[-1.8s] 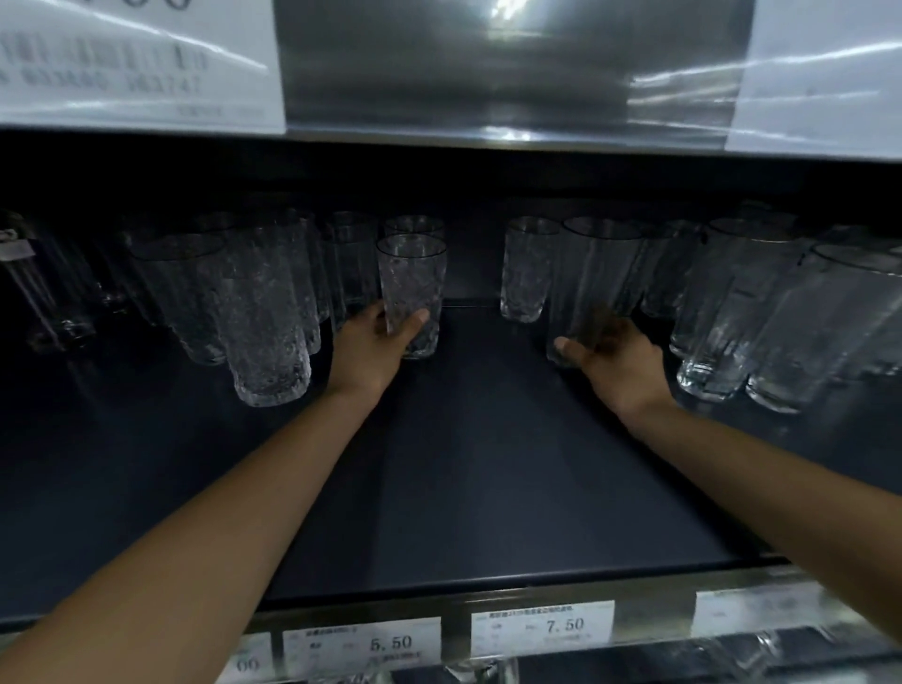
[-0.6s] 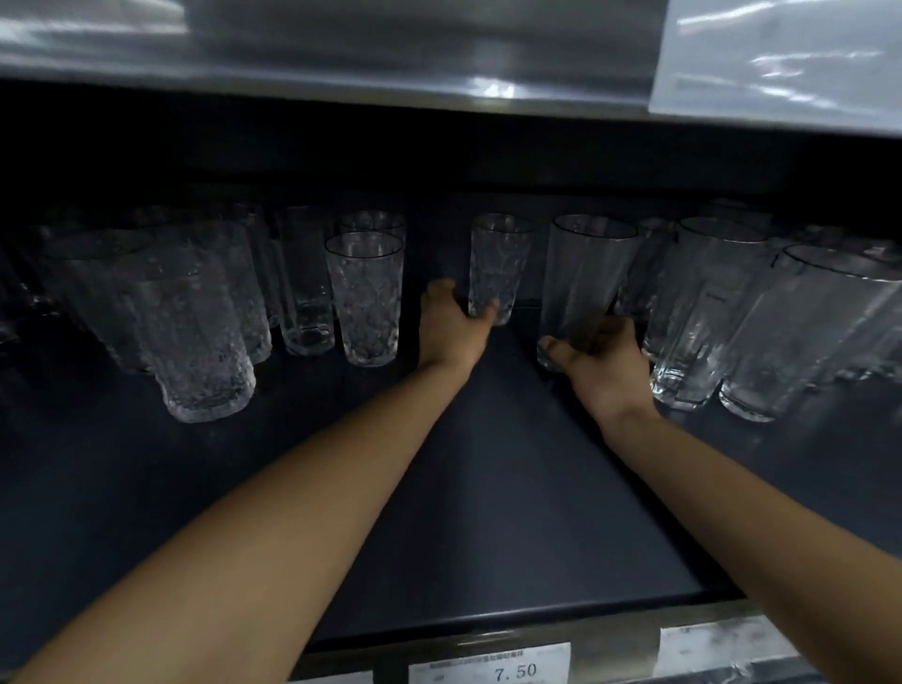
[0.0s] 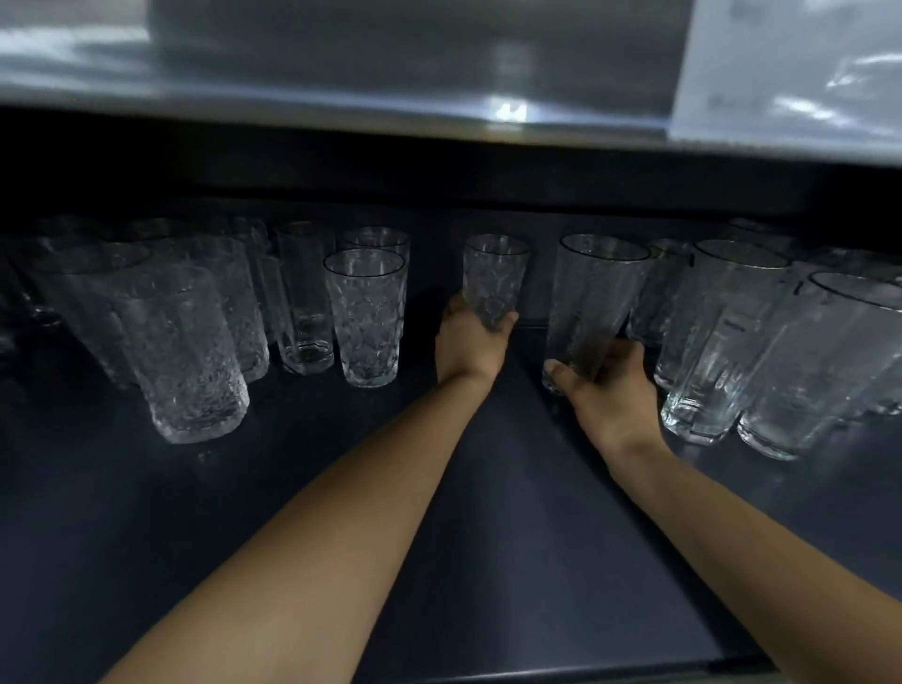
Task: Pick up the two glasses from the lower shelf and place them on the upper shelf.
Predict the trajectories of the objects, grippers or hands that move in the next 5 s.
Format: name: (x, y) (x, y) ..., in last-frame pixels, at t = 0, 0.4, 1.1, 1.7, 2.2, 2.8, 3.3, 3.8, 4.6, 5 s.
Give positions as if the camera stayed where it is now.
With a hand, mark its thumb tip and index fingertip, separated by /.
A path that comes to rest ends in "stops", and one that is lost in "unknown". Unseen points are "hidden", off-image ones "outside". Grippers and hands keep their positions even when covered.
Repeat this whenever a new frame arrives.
diamond-patterned glass: (493, 282) (457, 283) (449, 279) (447, 279) (444, 277) (444, 276) (446, 277) (434, 290) (434, 290) hidden
tall ribbed glass: (591, 313) (594, 313) (568, 328) (545, 312) (507, 283) (508, 275) (510, 276) (493, 287) (493, 287) hidden
left hand: (515, 310)/(472, 302) (479, 311)/(432, 310) (467, 308)/(423, 308) (464, 305)/(421, 302) (455, 301)/(416, 296) (456, 300)/(411, 292) (456, 302)/(417, 299) (453, 357)/(442, 343) outside outside
right hand: (556, 358)/(599, 347) (556, 358)/(598, 344) (549, 363)/(573, 343) (533, 348)/(543, 339) (496, 320)/(509, 330) (500, 316)/(522, 305) (503, 317)/(526, 306) (525, 358)/(543, 336) unknown

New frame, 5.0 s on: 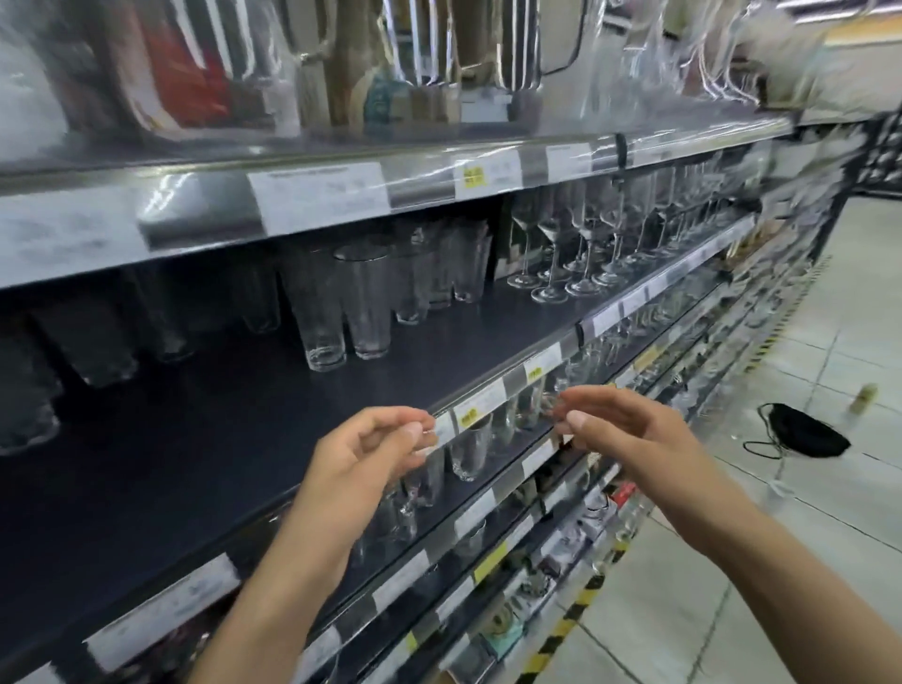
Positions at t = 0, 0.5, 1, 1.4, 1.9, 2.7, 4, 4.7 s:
dimpled clear tumbler: (411, 282) (411, 282) (413, 276) (398, 282) (408, 290) (555, 385) hidden hidden
dimpled clear tumbler: (471, 262) (471, 262) (476, 259) (467, 264) (482, 270) (542, 325) outside hidden
left hand: (414, 427)/(430, 421) (492, 308)/(471, 313) (449, 289)/(424, 300) (437, 284)/(399, 291) (445, 281)/(399, 285) (592, 317)/(508, 373) unknown
right hand: (565, 418)/(555, 395) (576, 303)/(570, 295) (484, 282)/(489, 279) (467, 274)/(465, 265) (482, 279)/(475, 268) (562, 293)/(510, 341) unknown

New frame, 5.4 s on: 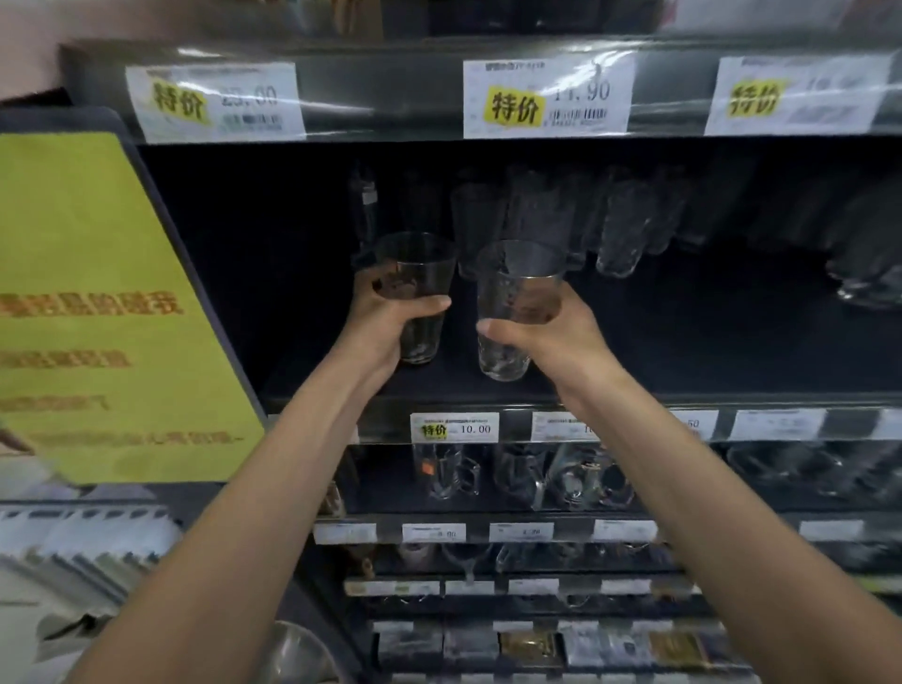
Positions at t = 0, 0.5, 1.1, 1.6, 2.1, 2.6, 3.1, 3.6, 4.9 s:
dimpled clear tumbler: (417, 298) (411, 277) (412, 246) (415, 233) (418, 231) (417, 231) (418, 231) (416, 224) hidden
dimpled clear tumbler: (513, 310) (501, 301) (495, 273) (489, 261) (489, 259) (487, 256) (488, 256) (484, 250) hidden
left hand: (450, 309)/(416, 274) (435, 282)/(402, 255) (423, 261)/(403, 257) (423, 248)/(403, 247) (422, 244)/(411, 241) (420, 245)/(404, 248) (416, 247)/(393, 248) (416, 281)/(422, 283) outside
right hand: (475, 326)/(510, 291) (467, 317)/(506, 283) (465, 314)/(502, 296) (475, 302)/(501, 289) (480, 294)/(503, 284) (483, 288)/(506, 282) (488, 301)/(497, 302) (495, 318)/(496, 317) outside

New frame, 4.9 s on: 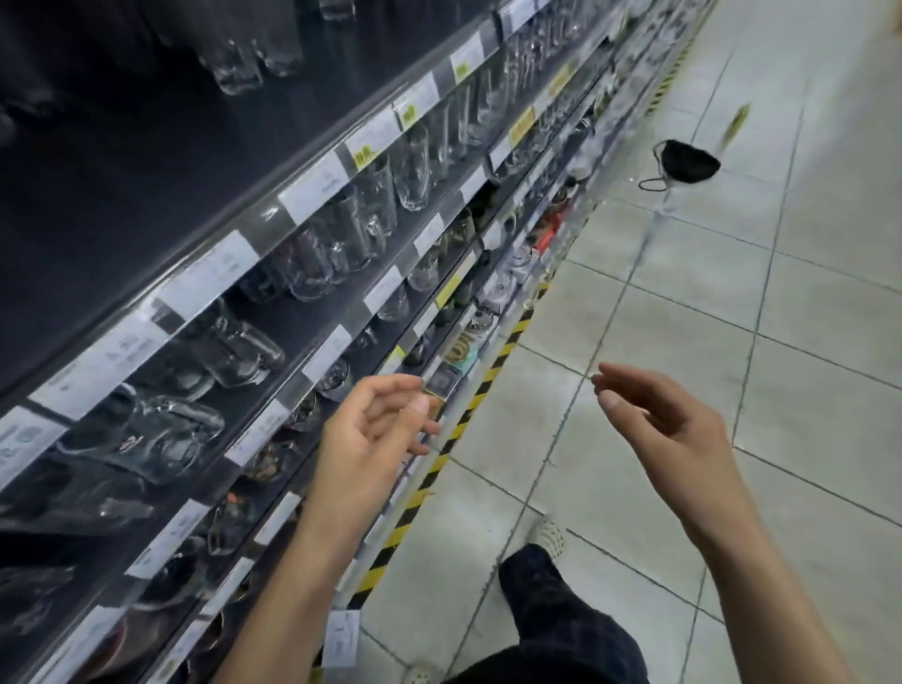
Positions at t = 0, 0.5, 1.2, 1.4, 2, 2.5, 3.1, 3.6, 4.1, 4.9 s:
left hand: (421, 401)/(422, 385) (519, 211)/(517, 204) outside outside outside outside outside outside outside outside
right hand: (602, 395)/(598, 370) (628, 181)/(622, 167) outside outside outside outside outside outside outside outside

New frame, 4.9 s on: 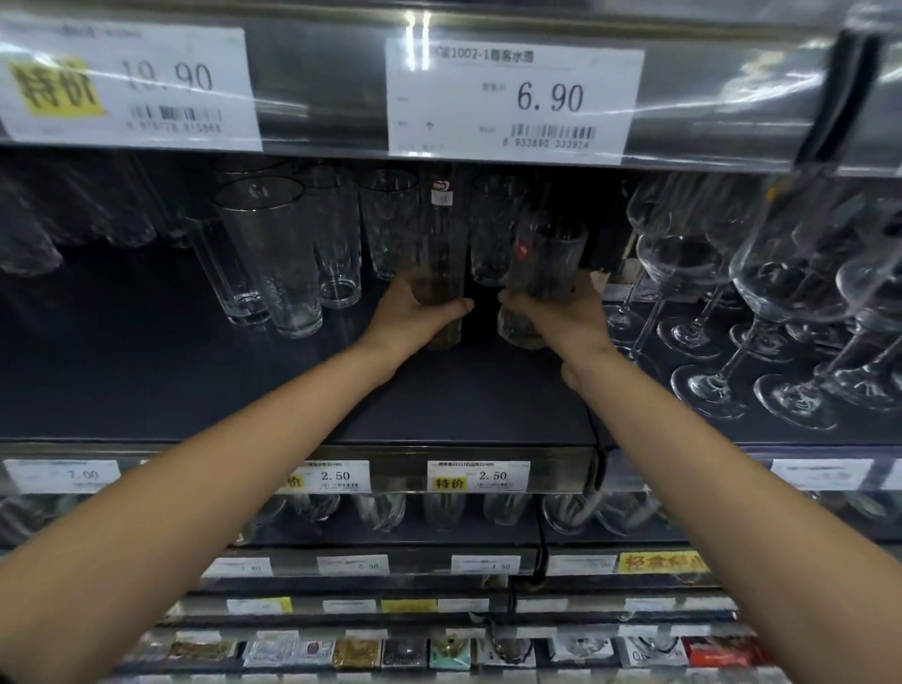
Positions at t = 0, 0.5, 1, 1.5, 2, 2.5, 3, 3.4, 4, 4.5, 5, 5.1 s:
clear faceted straight glass: (438, 282) (373, 351) outside hidden hidden outside outside outside outside outside outside outside
bark-textured glass with red sticker: (540, 279) (532, 324) (115, 565) hidden hidden outside outside outside outside outside outside outside
left hand: (475, 301)/(442, 280) (425, 335)/(400, 331) outside unknown
right hand: (494, 288)/(533, 273) (511, 308)/(487, 298) (123, 494)/(72, 527) unknown

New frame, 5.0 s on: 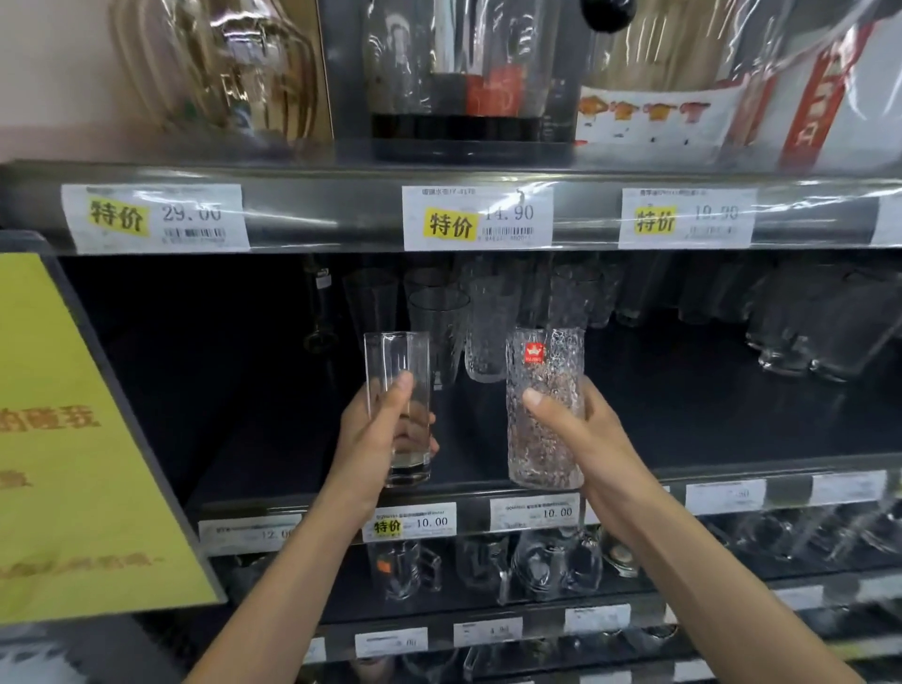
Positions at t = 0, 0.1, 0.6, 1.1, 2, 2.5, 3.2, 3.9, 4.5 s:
clear faceted straight glass: (399, 408) (402, 412) (409, 417) (409, 420) (409, 417) (408, 417) (553, 407) (598, 373) (579, 360)
bark-textured glass with red sticker: (545, 409) (537, 403) (522, 393) (513, 376) (502, 365) (501, 362) (524, 350) stops
left hand: (410, 370)/(418, 386) (413, 380)/(420, 393) (422, 387)/(423, 405) (425, 387)/(425, 404) (423, 385)/(421, 401) (422, 386)/(422, 401) (561, 390)/(546, 384) (622, 373)/(570, 354) (597, 394)/(566, 390)
right hand: (528, 387)/(550, 351) (516, 386)/(542, 352) (492, 402)/(518, 362) (483, 387)/(520, 346) (481, 379)/(512, 349) (479, 381)/(506, 358) (621, 425)/(614, 402) (661, 424)/(636, 393) (661, 418)/(640, 396)

